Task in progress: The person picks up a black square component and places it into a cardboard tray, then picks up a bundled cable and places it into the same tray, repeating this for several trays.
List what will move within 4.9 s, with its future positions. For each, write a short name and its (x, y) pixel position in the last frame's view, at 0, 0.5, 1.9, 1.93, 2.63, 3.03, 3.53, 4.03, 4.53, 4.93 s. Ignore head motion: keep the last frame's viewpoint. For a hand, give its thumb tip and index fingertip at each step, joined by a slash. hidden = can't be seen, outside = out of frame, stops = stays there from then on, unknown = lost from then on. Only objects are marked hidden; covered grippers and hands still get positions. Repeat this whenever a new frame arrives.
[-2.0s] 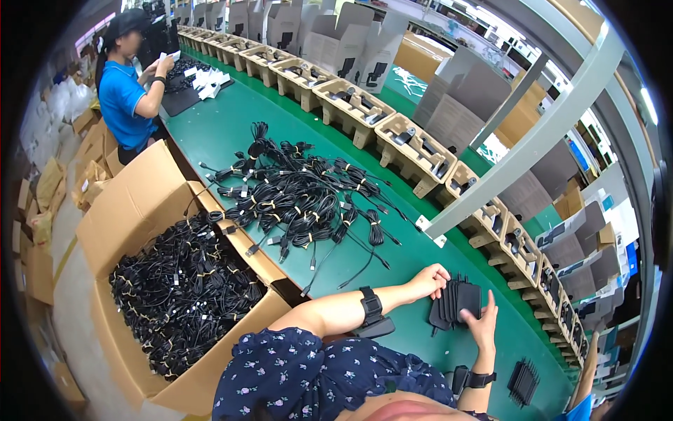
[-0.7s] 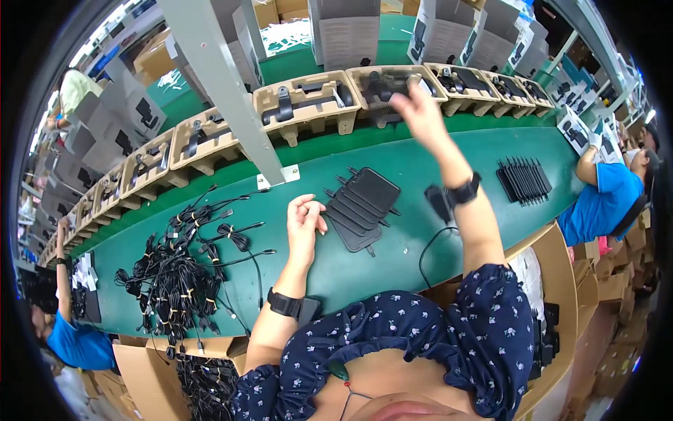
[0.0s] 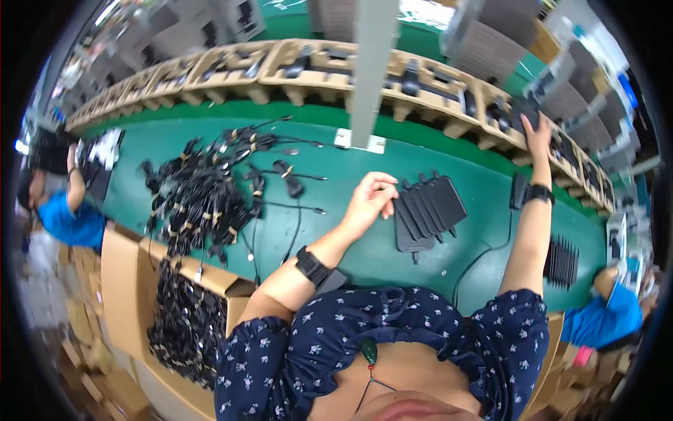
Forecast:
black square pad: (524, 113) (535, 127) (545, 131) stops
bundled black cable: (289, 179) (289, 179) (301, 164) (301, 163) (372, 130) (394, 193) (505, 123) (533, 111) (521, 109) (524, 106)
left hand: (395, 189)/(396, 181) (408, 185)/(412, 179) (396, 171)/(403, 168) (394, 168)/(401, 167) (401, 182)/(410, 157) (396, 181)/(399, 183) (399, 198)/(405, 186) (393, 197)/(399, 187) stops
right hand: (524, 116)/(539, 109) (535, 125)/(541, 122) (326, 166)/(304, 147) (330, 165)/(308, 146) (381, 135)/(375, 120) (408, 193)/(398, 167) (503, 139)/(507, 127) (530, 104)/(539, 109) (515, 108)/(523, 113) (519, 109)/(528, 111)

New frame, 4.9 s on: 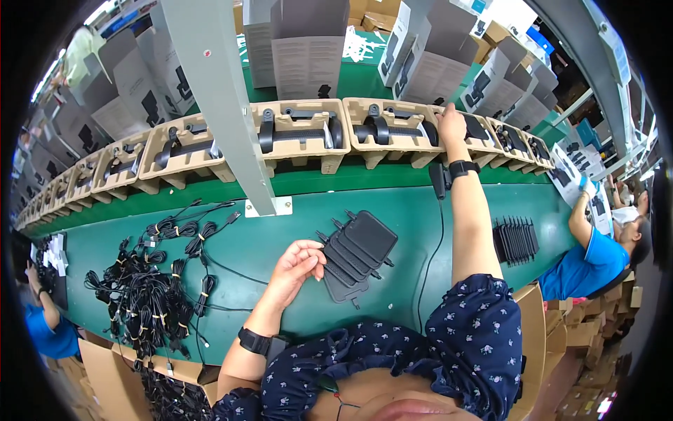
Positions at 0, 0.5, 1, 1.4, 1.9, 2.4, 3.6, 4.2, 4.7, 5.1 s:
black square pad: (371, 235) (371, 235) (371, 235) (371, 235) (358, 232) (360, 211) (447, 117) (457, 119) (477, 128) (477, 128)
bundled black cable: (442, 112) (454, 124) (458, 124) (456, 130) (456, 130) (456, 130) hidden hidden hidden hidden
left hand: (318, 258)/(322, 246) (313, 255)/(316, 245) (314, 252)/(318, 242) (303, 246)/(306, 236) (304, 247)/(307, 238) (301, 248)/(304, 239) (299, 259)/(303, 249) (319, 255)/(325, 245) (332, 247)/(335, 240) (332, 236)/(336, 233)
right hand: (438, 115)/(448, 114) (448, 129)/(449, 130) (454, 129)/(458, 124) (393, 184)/(396, 164) (370, 259)/(352, 218) (385, 224)/(383, 210) (441, 91)/(442, 88) (453, 106)/(453, 100) (411, 118)/(415, 104) (223, 237)/(198, 228)

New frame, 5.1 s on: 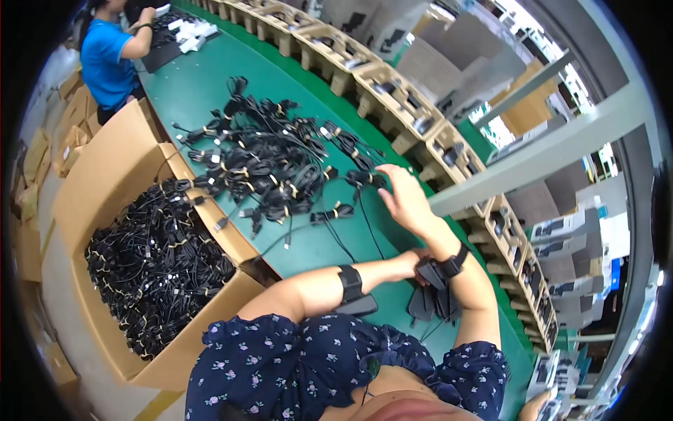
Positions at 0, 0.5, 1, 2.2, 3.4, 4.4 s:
bundled black cable: (365, 179) (385, 197) (459, 224) (452, 286) (533, 260) (535, 271)
left hand: (435, 267)/(438, 267) (436, 263)/(438, 263) (438, 271)/(443, 264) (435, 278)/(428, 288) (413, 244)/(416, 251) (409, 237)/(412, 242)
right hand: (383, 196)/(380, 172) (393, 209)/(393, 190) (458, 237)/(469, 226) (453, 295)/(459, 281) (533, 255)/(536, 261) (507, 262)/(512, 260)

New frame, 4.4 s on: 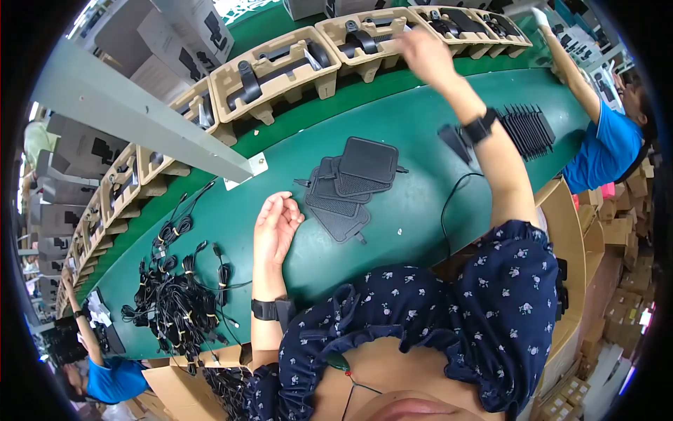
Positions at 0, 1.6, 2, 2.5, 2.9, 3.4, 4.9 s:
black square pad: (369, 160) (416, 20) (433, 22) stops
bundled black cable: (178, 228) (178, 228) (178, 228) (180, 230) (199, 236) (233, 181) (413, 16)
left hand: (281, 198)/(290, 194) (298, 199)/(307, 195) (301, 182)/(310, 181) (308, 170)/(322, 170) (299, 175)/(312, 173) (267, 190)/(273, 182) (297, 210)/(303, 202)
right hand: (400, 52)/(403, 43) (423, 17)/(438, 9) (240, 185)/(225, 172) (195, 230)/(187, 215) (209, 240)/(202, 223) (244, 179)/(249, 180) (410, 16)/(415, 14)

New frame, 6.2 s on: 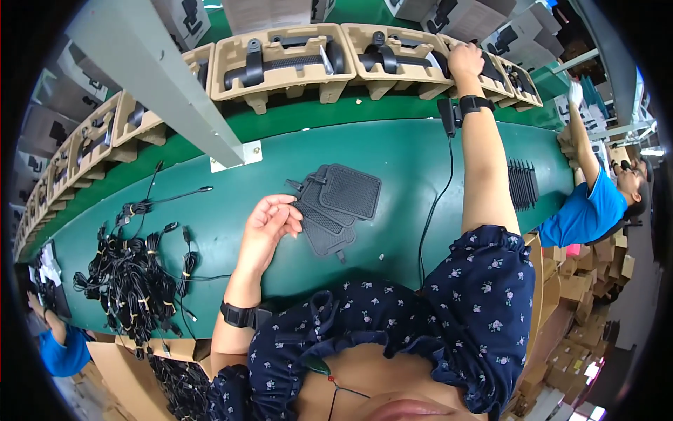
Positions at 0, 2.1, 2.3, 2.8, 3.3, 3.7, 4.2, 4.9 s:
black square pad: (350, 191) (496, 70) (484, 68) stops
bundled black cable: (135, 208) (135, 208) (135, 208) (135, 208) (153, 204) (168, 151) (270, 170) (443, 63)
left hand: (287, 208)/(293, 199) (311, 196)/(318, 188) (315, 196)/(322, 189) (327, 179)/(330, 173) (340, 178)/(346, 180) (333, 181)/(335, 169) (270, 172)/(279, 169) (316, 204)/(321, 189)
right hand: (455, 47)/(459, 47) (463, 55)/(464, 50) (445, 49)/(447, 41) (165, 189)/(151, 193) (169, 192)/(149, 191) (185, 147)/(181, 135) (281, 167)/(277, 161) (443, 72)/(447, 53)

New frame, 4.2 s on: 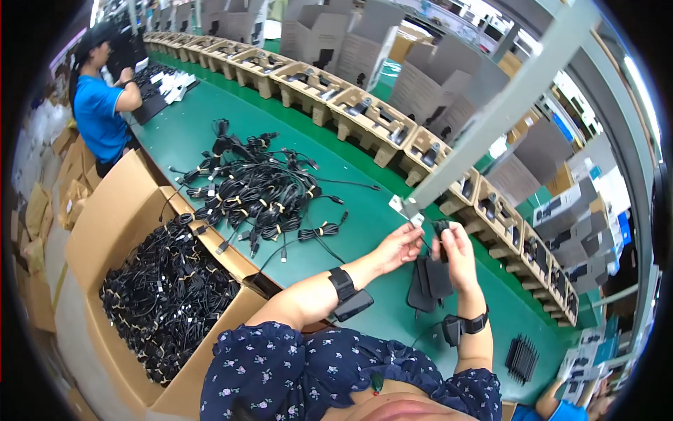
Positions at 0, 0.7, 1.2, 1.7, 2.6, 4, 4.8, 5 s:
black square pad: (437, 277) (437, 277) (437, 277) (437, 277) (437, 277) (520, 224) (515, 230) (515, 230)
bundled black cable: (441, 228) (528, 241) (540, 236) (529, 238) hidden hidden hidden hidden
left hand: (420, 229)/(423, 232) (424, 268)/(429, 264) (416, 265)/(421, 262) (413, 263)/(418, 260) (413, 254)/(417, 253) unknown
right hand: (445, 232)/(441, 228) (528, 248)/(536, 239) (537, 238)/(541, 238) (529, 233)/(533, 238) (499, 233)/(505, 229) (527, 225)/(530, 229) (414, 219)/(412, 210) (352, 231)/(346, 218)

